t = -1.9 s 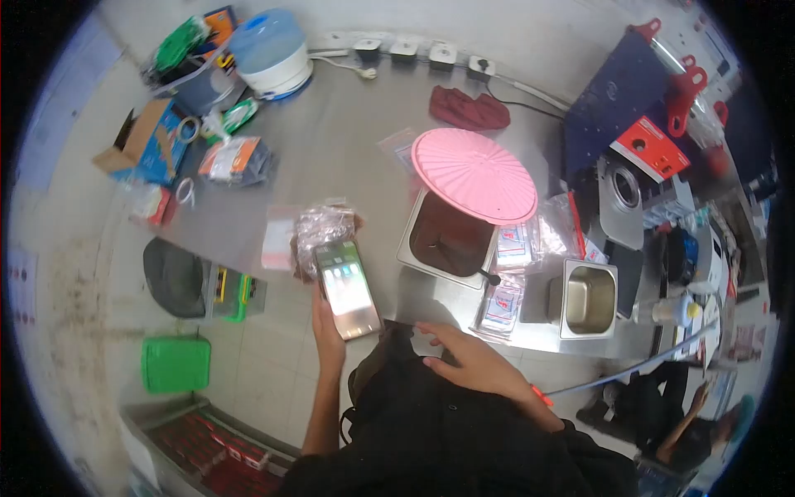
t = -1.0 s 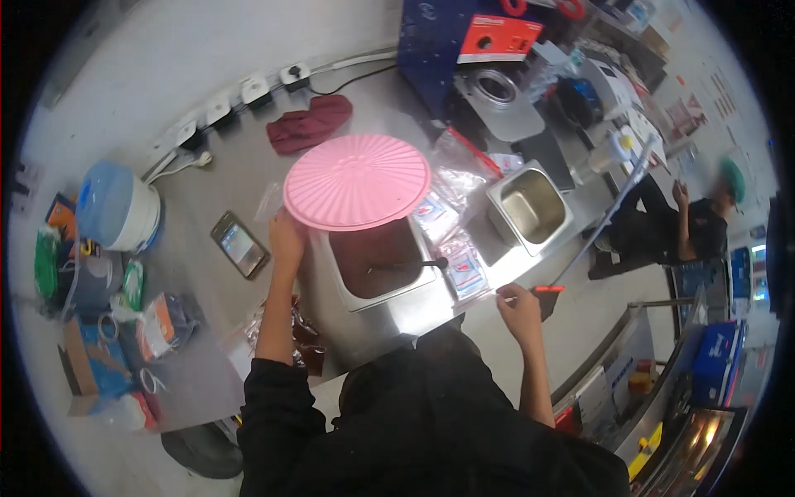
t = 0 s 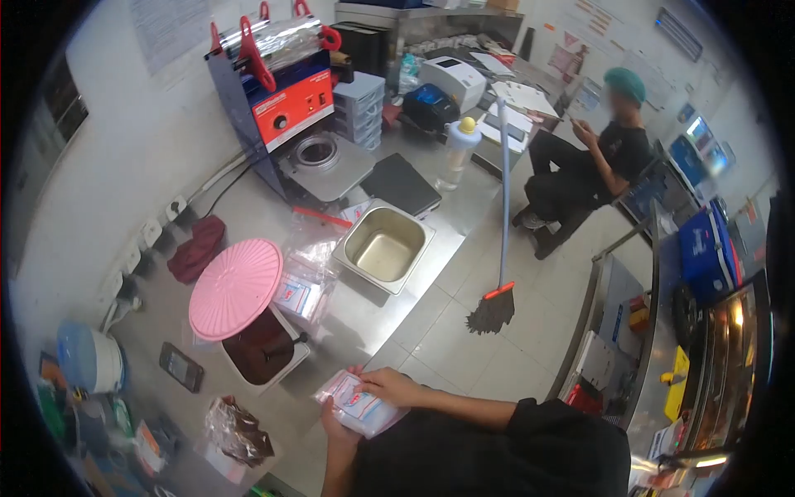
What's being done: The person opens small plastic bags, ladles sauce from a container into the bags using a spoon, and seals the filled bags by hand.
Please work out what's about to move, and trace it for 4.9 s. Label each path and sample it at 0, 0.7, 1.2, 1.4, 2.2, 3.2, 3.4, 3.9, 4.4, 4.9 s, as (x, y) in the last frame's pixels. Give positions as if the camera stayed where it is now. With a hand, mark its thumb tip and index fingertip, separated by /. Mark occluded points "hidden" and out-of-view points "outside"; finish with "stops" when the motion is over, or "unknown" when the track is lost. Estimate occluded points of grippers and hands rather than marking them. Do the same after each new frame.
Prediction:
pack of zip bags with red and blue label: (360, 403) (369, 463) (355, 314) (341, 331) stops
stack of small clear zip bags: (224, 461) (224, 461) (224, 461) (215, 454) (203, 476) (208, 481) (210, 477) (199, 478) (204, 482) (201, 486)
left hand: (331, 393)/(358, 370) (332, 478)/(353, 452) (223, 476)/(212, 482) (221, 458)/(198, 463) (208, 480)/(195, 474) (212, 471)/(216, 473) (213, 471)/(216, 471) (214, 475)/(217, 475) (217, 478)/(222, 478) (209, 490)/(213, 493)
right hand: (358, 389)/(358, 386) (383, 462)/(382, 458) (378, 317)/(389, 305) (299, 417)/(295, 400) (206, 463)/(205, 457) (173, 375)/(170, 364) (185, 377)/(180, 365) (200, 467)/(201, 460) (212, 482)/(212, 477) (200, 454)/(202, 453)

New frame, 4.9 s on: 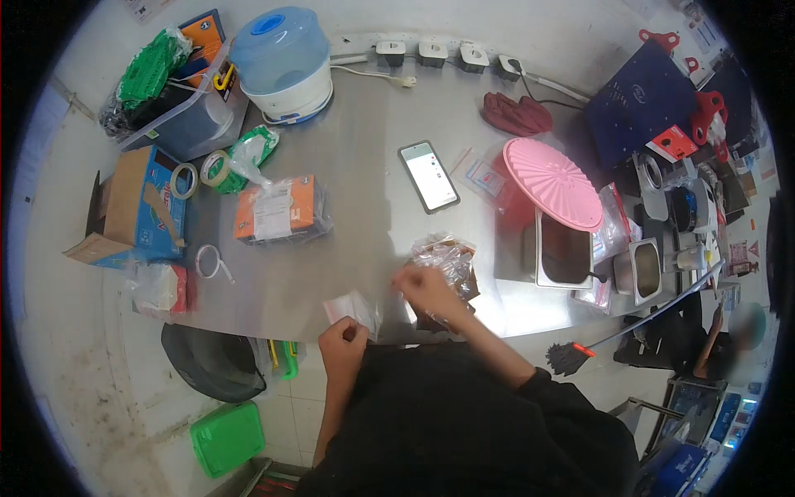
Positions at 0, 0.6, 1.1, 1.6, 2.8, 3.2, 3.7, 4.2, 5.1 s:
stack of small clear zip bags: (350, 313) (354, 315) (358, 320) (372, 327) (361, 297) (338, 292) stops
small clear zip bag: hidden hidden hidden hidden hidden (388, 270) (422, 315) (456, 335) (473, 353)
left hand: (361, 327)/(357, 332) (372, 324)/(368, 329) (387, 331)/(383, 334) (374, 342)/(373, 308) (348, 321)/(326, 289) (367, 313)/(339, 279) (417, 300)/(418, 297) (463, 331)/(463, 326) (482, 324)/(473, 336)
right hand: (402, 281)/(398, 280) (433, 243)/(438, 223) (392, 325)/(392, 320) (373, 338)/(379, 329) (389, 287)/(393, 285) (403, 267)/(403, 265) (418, 322)/(419, 304) (468, 344)/(464, 342) (489, 337)/(476, 344)

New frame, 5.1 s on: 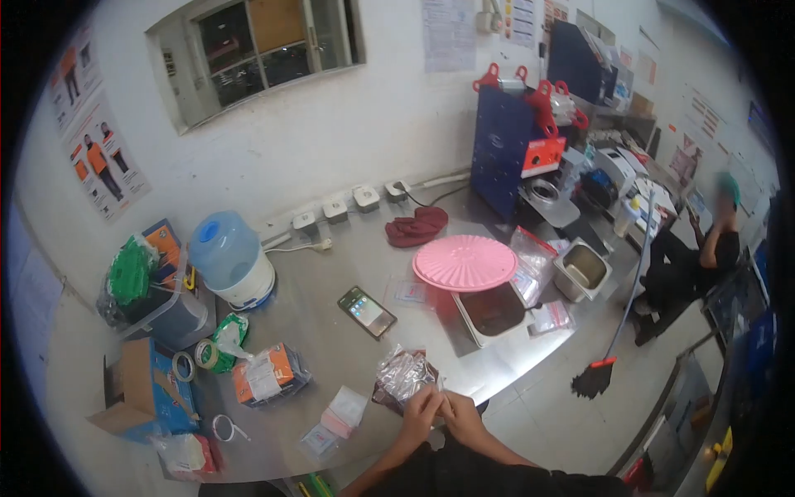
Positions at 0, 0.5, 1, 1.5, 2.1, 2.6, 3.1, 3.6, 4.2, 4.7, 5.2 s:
black long-handled ladle: (512, 313) (512, 313) (515, 312) (507, 308) (520, 318) (530, 307) (544, 281) (562, 269) (557, 288) (543, 295) hidden
small clear zip bag: (439, 416) (474, 383) (477, 358) (473, 364) (467, 367) (478, 334) (497, 303) (506, 291) (511, 286) (502, 288) (531, 285)
left hand: (436, 394)/(436, 405) (487, 394)/(484, 368) (495, 366)/(480, 340) (493, 370)/(467, 347) (488, 369)/(457, 354) (500, 334)/(473, 316) (513, 310)/(490, 290) (522, 297)/(498, 277) (528, 290)/(508, 273) (520, 292)/(491, 272) (537, 290)/(514, 273)
right hand: (439, 398)/(436, 408) (480, 384)/(489, 374) (531, 307)/(538, 306) (510, 313)/(506, 309) (539, 303)/(529, 311) (557, 300)/(546, 304) (576, 269)/(565, 275) (594, 265)/(583, 265) (577, 300)/(578, 294) (567, 285)/(557, 291) (533, 285)/(534, 272)

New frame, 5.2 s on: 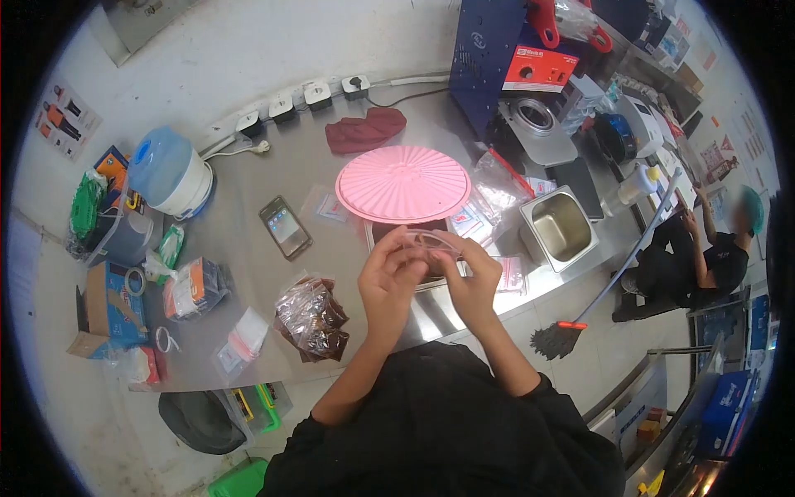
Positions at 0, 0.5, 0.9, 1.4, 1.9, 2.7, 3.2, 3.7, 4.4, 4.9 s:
small clear zip bag: (430, 252) (423, 275) (401, 295) (338, 352) (318, 344) hidden hidden hidden hidden hidden
small clear zip bag: hidden hidden hidden hidden hidden (286, 306) (296, 317) (307, 323) (314, 313) (350, 320)
left hand: (431, 266)/(405, 228) (409, 263)/(410, 262) (398, 283)/(398, 279) (316, 341)/(319, 337) (250, 330)/(246, 326) (261, 310)/(270, 294) (287, 312)/(291, 312) (294, 310)/(301, 312) (310, 304)/(295, 312) (363, 347)/(354, 300)
right hand: (438, 250)/(442, 232) (443, 274)/(448, 276) (411, 288)/(415, 288) (355, 334)/(354, 328) (340, 344)/(332, 329) (297, 302)/(297, 301) (294, 316)/(299, 314) (302, 316)/(308, 315) (317, 314)/(327, 313) (360, 317)/(373, 307)

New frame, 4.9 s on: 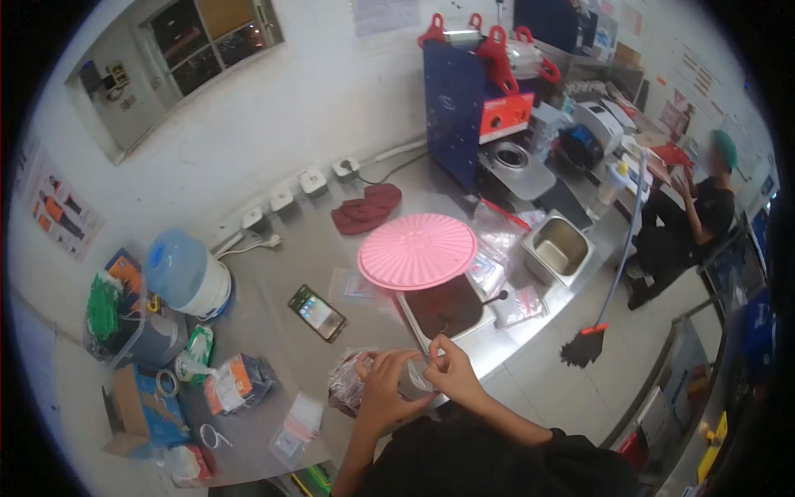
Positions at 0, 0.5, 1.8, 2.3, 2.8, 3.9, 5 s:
black long-handled ladle: (475, 308) (474, 306) (471, 317) (483, 313) (498, 313) (501, 315) hidden
small clear zip bag: (417, 375) (397, 380) (378, 383) (391, 364) (416, 320) (446, 298) (437, 340)
left hand: (433, 394)/(418, 357) (413, 395)/(398, 363) (397, 393)/(375, 365) (409, 372)/(387, 344) (428, 331)/(407, 304) (458, 306)/(436, 277) (434, 347)/(409, 320)
right hand: (424, 370)/(434, 359) (484, 306)/(494, 309) (479, 305)/(473, 312) (512, 306)/(500, 309) (527, 310)/(517, 312) (525, 340)/(521, 335) (446, 339)/(448, 334)

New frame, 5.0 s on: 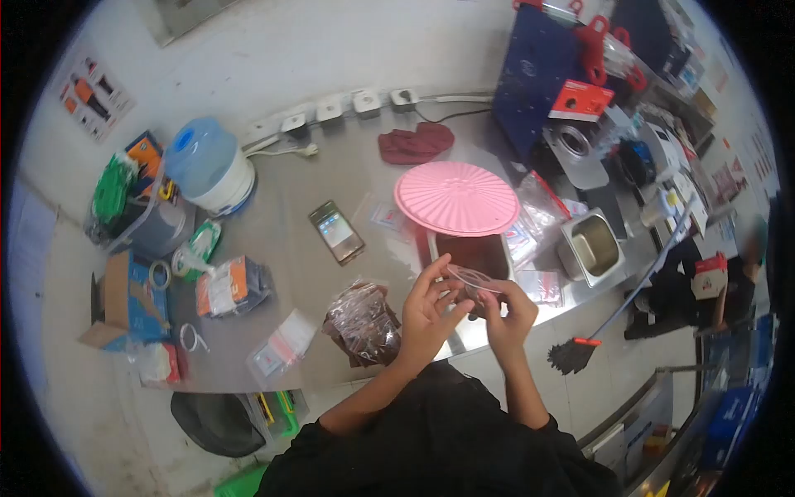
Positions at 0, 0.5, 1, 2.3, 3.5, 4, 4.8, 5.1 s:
black long-handled ladle: hidden (461, 290) (461, 290) (461, 290) (461, 290) (478, 272) (499, 281) (501, 290)
small clear zip bag: (471, 290) (405, 345) (383, 338) hidden hidden hidden hidden hidden
small clear zip bag: hidden hidden hidden (387, 327) (428, 313) (377, 305) (376, 308) (394, 303)
left hand: (468, 296)/(449, 259) (401, 338)/(400, 333) (317, 333)/(305, 324) (378, 313)/(379, 321) (439, 338)/(433, 289) (401, 319)/(378, 282) (396, 324)/(374, 290) (414, 317)/(392, 280)
right hand: (478, 292)/(482, 288) (409, 343)/(410, 333) (394, 333)/(404, 322) (388, 320)/(389, 320) (442, 314)/(457, 303) (484, 273)/(489, 272) (522, 269)/(507, 277) (537, 293)/(520, 294)

